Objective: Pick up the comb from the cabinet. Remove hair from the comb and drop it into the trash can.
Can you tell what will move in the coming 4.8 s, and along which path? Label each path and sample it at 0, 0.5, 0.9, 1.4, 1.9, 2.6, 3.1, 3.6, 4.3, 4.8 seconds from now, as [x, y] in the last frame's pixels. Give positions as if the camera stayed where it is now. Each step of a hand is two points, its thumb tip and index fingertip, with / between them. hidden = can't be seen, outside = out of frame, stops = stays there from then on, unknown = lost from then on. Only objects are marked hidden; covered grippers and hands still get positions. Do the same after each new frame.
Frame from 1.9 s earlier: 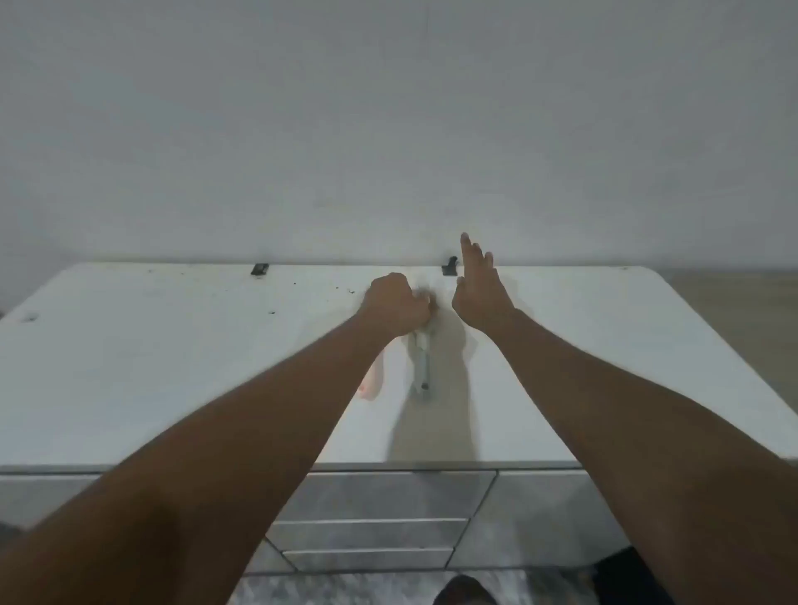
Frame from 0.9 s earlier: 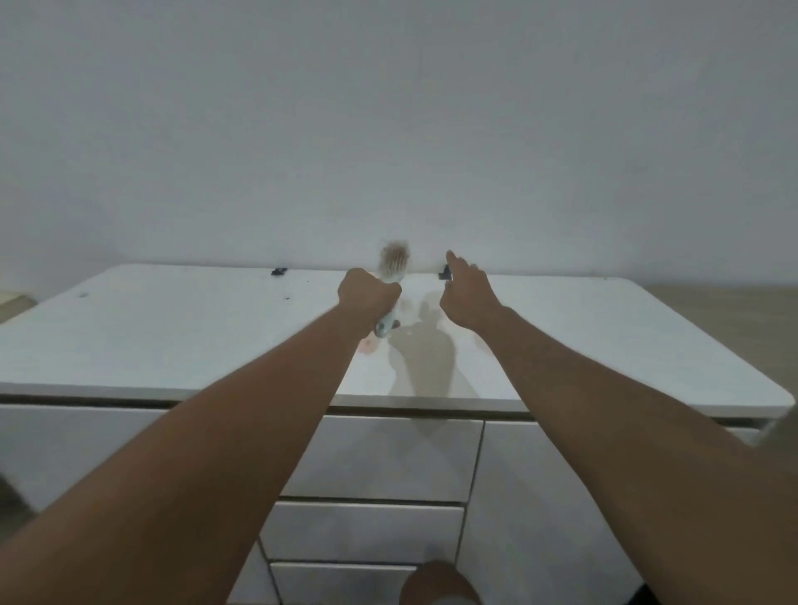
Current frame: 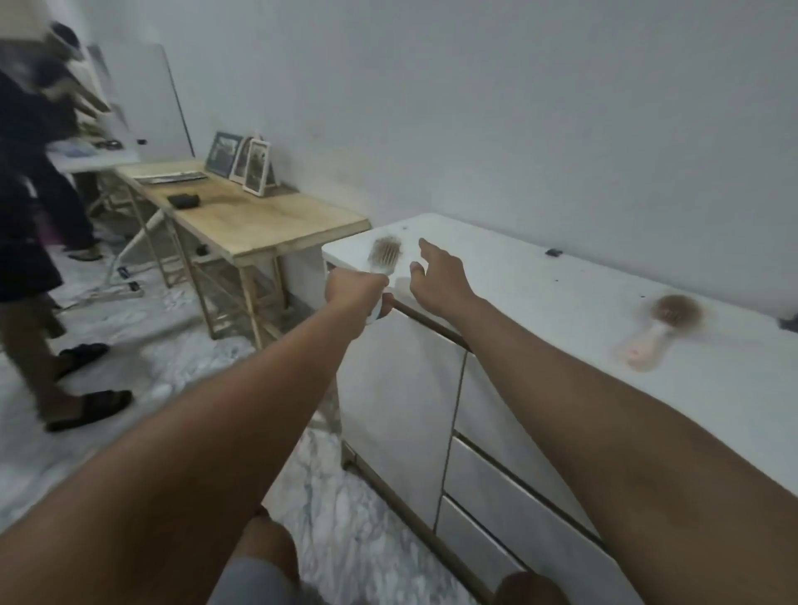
mint green hairbrush: [379, 274] [218, 363] [159, 444] [154, 505] [133, 582] outside [123, 604] outside outside [142, 602]
left hand: [386, 285]/[378, 283] [222, 375]/[227, 375] [161, 455]/[168, 453] [157, 515]/[167, 515] [133, 592]/[140, 582] outside outside outside outside outside/[151, 604]
right hand: [417, 263]/[426, 241] [266, 352]/[274, 338] [206, 416]/[209, 394] [198, 471]/[199, 456] [145, 545]/[150, 536] [178, 511]/[177, 517] [153, 558]/[174, 531] [150, 520]/[150, 525] [135, 558]/[154, 532] [158, 522]/[158, 520]

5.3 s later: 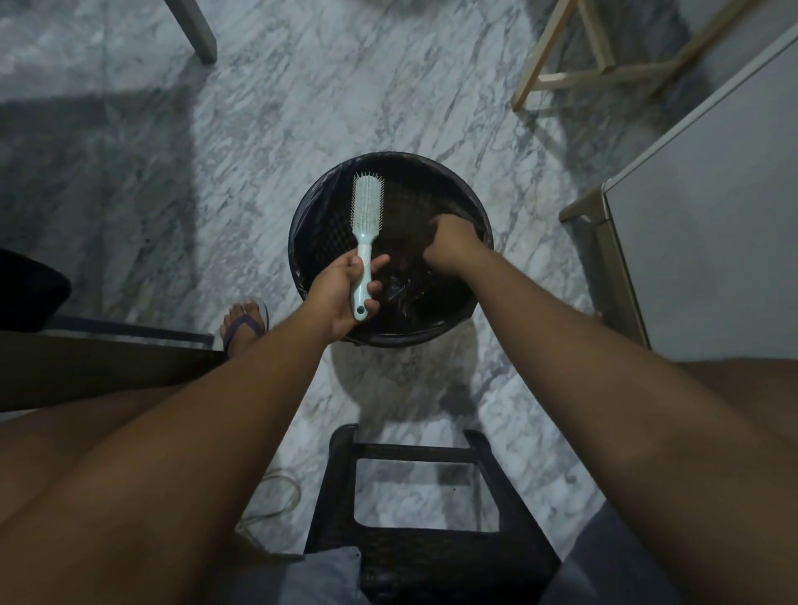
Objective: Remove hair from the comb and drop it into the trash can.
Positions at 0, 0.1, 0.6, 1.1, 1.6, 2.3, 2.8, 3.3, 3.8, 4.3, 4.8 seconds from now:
mint green hairbrush: [365, 240] [367, 242] [361, 234] [333, 239] [369, 240] [361, 235] [378, 249] [375, 248] [373, 244] [383, 249] [371, 243]
left hand: [360, 265]/[371, 249] [362, 266]/[373, 251] [355, 262]/[367, 245] [334, 269]/[341, 251] [358, 265]/[372, 252] [355, 258]/[367, 245] [369, 269]/[381, 256] [366, 269]/[378, 259] [367, 265]/[378, 254] [376, 272]/[388, 260] [365, 266]/[377, 252]
right hand: [430, 252]/[434, 235] [412, 225]/[421, 196] [411, 218]/[411, 221] [438, 236]/[437, 228] [386, 227]/[400, 180] [398, 204]/[408, 199] [390, 206]/[397, 201] [418, 172]/[411, 183] [401, 197]/[416, 193] [400, 180]/[397, 186] [405, 206]/[403, 214]

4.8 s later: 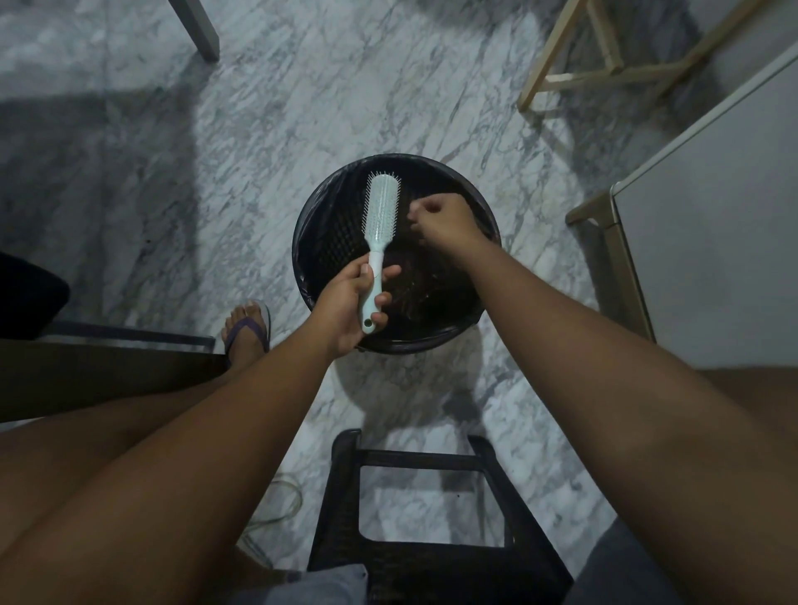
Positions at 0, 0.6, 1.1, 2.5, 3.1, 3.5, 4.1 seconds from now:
right hand: [412, 209]/[409, 218] [418, 196]/[416, 206] [371, 228]/[395, 194] [416, 199]/[415, 208] [384, 218]/[394, 208] [419, 164]/[416, 172] [397, 212]/[409, 214]

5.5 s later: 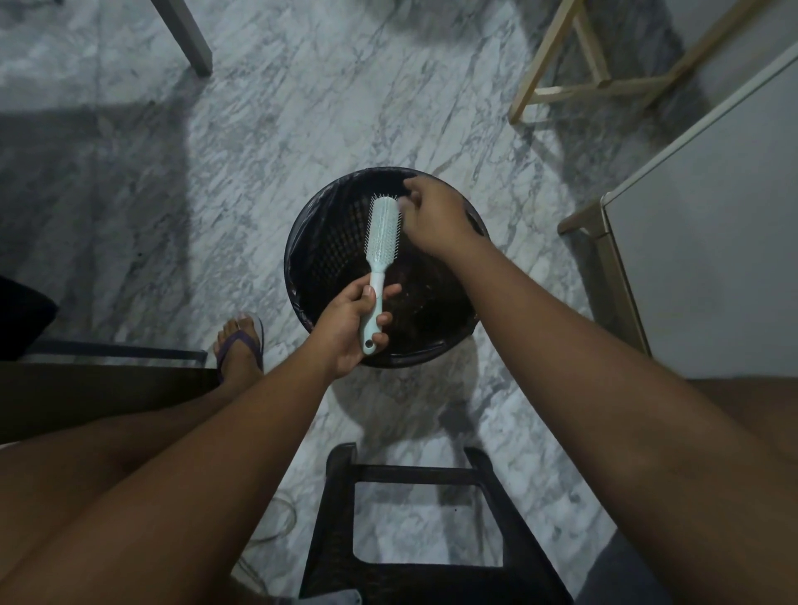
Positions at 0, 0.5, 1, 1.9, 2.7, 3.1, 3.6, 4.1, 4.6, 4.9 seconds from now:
left hand: [374, 292]/[385, 277] [376, 287]/[385, 276] [373, 285]/[385, 271] [379, 288]/[389, 273] [379, 292]/[389, 277] [383, 282]/[392, 271] [373, 282]/[386, 267] [374, 276]/[387, 263] [373, 279]/[386, 266] [370, 288]/[382, 274]
right hand: [403, 207]/[411, 196] [401, 200]/[396, 206] [393, 221]/[397, 233] [381, 211]/[400, 197] [387, 222]/[394, 217] [428, 186]/[422, 196] [415, 198]/[408, 200] [400, 220]/[400, 224] [391, 218]/[390, 225] [410, 202]/[412, 217]

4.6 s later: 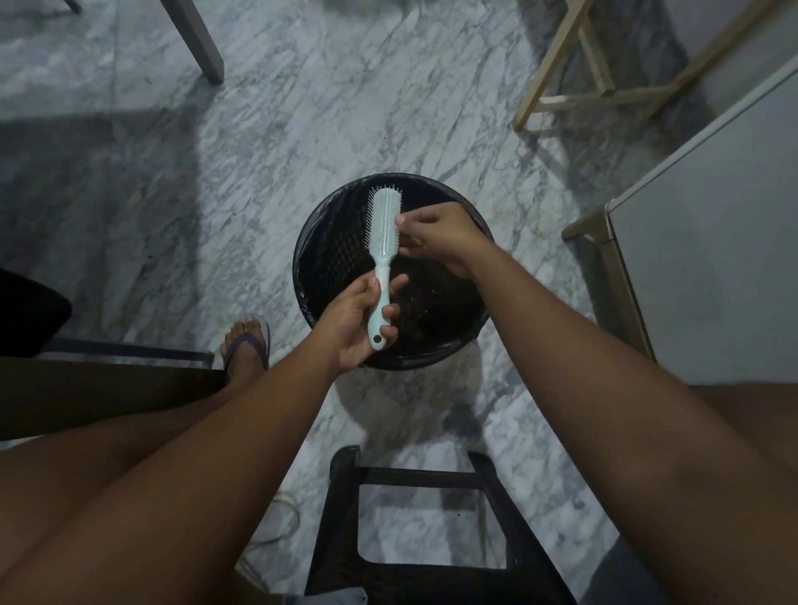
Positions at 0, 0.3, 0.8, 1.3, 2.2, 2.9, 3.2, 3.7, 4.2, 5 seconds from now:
mint green hairbrush: [383, 262] [381, 270] [393, 278] [398, 272] [390, 269] [393, 265] [388, 257] [386, 260] [389, 264] [421, 223]
left hand: [380, 282]/[392, 270] [376, 292]/[388, 278] [387, 299]/[399, 286] [391, 296]/[404, 283] [385, 288]/[395, 275] [390, 282]/[399, 274] [384, 276]/[396, 268] [382, 278]/[400, 269] [385, 281]/[401, 273] [426, 232]/[432, 250]
right hand: [398, 223]/[396, 230] [417, 207]/[418, 222] [395, 203]/[401, 200] [407, 189]/[417, 182] [396, 221]/[405, 229] [398, 222]/[399, 224] [447, 220]/[439, 212] [431, 216]/[426, 224] [408, 219]/[410, 224] [500, 159]/[499, 163]

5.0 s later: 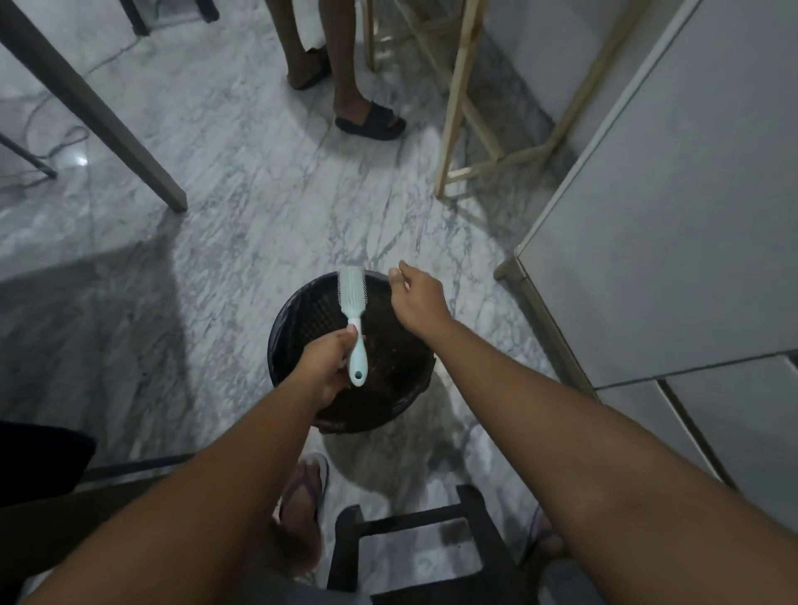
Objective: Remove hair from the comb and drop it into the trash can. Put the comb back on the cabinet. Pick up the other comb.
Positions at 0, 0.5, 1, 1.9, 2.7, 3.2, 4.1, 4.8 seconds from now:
mint green hairbrush: [354, 321] outside hidden hidden hidden hidden hidden hidden
pink hairbrush: hidden outside outside outside outside outside outside [405, 134]
left hand: [356, 330]/[366, 338] [645, 80]/[634, 114] unknown
right hand: [393, 273]/[398, 269] outside unknown

